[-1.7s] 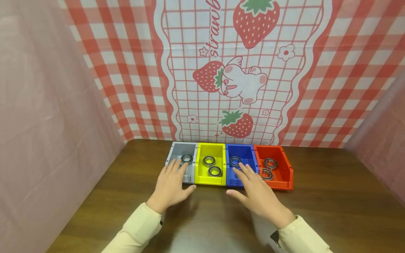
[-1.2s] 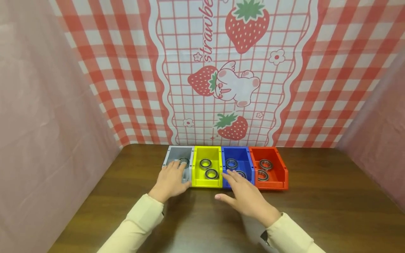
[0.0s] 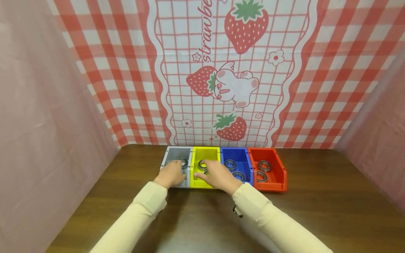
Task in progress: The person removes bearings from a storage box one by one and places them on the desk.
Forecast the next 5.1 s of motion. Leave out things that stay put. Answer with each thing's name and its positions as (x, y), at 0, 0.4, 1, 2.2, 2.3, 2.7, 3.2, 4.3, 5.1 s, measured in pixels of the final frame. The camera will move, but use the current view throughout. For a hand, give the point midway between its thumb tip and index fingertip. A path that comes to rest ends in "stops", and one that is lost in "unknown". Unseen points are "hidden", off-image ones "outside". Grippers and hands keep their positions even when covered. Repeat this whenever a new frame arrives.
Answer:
black and silver ring bearing: hidden hidden hidden (174, 177) (175, 176) (174, 177) (175, 177) (183, 170) (183, 167)
left hand: (186, 169) (185, 168) (184, 166) (182, 175) (182, 175) (181, 175) (180, 174) (186, 174) (190, 164)
right hand: (201, 169) (199, 162) (196, 165) stops

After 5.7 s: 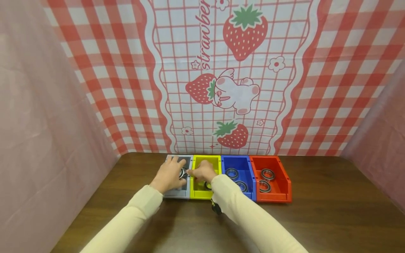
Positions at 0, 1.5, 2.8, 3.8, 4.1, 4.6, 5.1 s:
black and silver ring bearing: (181, 174) (172, 181) (164, 193) (159, 205) (157, 207) stops
left hand: (189, 170) (182, 178) (172, 191) (168, 203) (166, 205) (166, 208) (165, 211)

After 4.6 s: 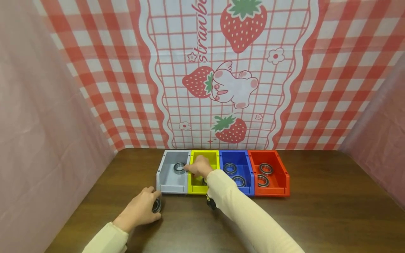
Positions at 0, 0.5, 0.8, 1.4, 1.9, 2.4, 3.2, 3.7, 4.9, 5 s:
left hand: (164, 205) (163, 207) (162, 207) (166, 200) (179, 184) (183, 173) (186, 167) stops

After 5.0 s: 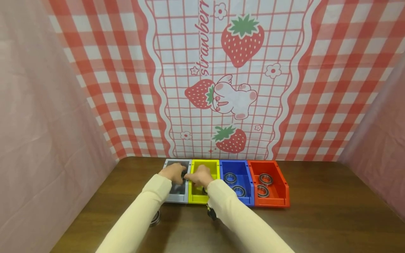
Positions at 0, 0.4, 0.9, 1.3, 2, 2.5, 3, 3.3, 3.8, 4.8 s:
black and silver ring bearing: (184, 175) (183, 178) hidden hidden (183, 176) (181, 177) (180, 178) (179, 180) (178, 182) (178, 194)
left hand: (187, 175) (188, 175) (189, 175) (189, 175) (189, 174) (189, 175) (188, 178) (188, 179) (186, 181) (187, 195)

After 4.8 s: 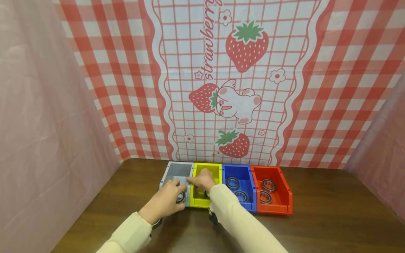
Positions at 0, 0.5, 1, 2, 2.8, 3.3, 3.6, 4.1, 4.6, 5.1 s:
black and silver ring bearing: (180, 197) (178, 208) (176, 217) (175, 217) (175, 222) stops
left hand: (189, 198) (187, 209) (186, 219) (184, 218) (196, 205) (207, 194) (212, 188) (215, 184) (217, 186) (218, 191)
right hand: (195, 180) (196, 179) (197, 179) (196, 178) (202, 174) (217, 171) (223, 174) (227, 173) (225, 176) (225, 175)

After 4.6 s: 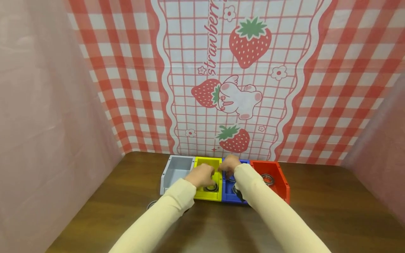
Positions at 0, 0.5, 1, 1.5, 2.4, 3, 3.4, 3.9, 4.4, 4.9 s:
black and silver ring bearing: (211, 186) (211, 186) (215, 185) (214, 183) (213, 180) (210, 180) (204, 179) (200, 183) (188, 187) (173, 193)
left hand: (217, 180) (218, 185) (218, 187) (217, 186) (221, 179) (218, 179) (213, 177) (208, 181) (196, 185) (179, 192)

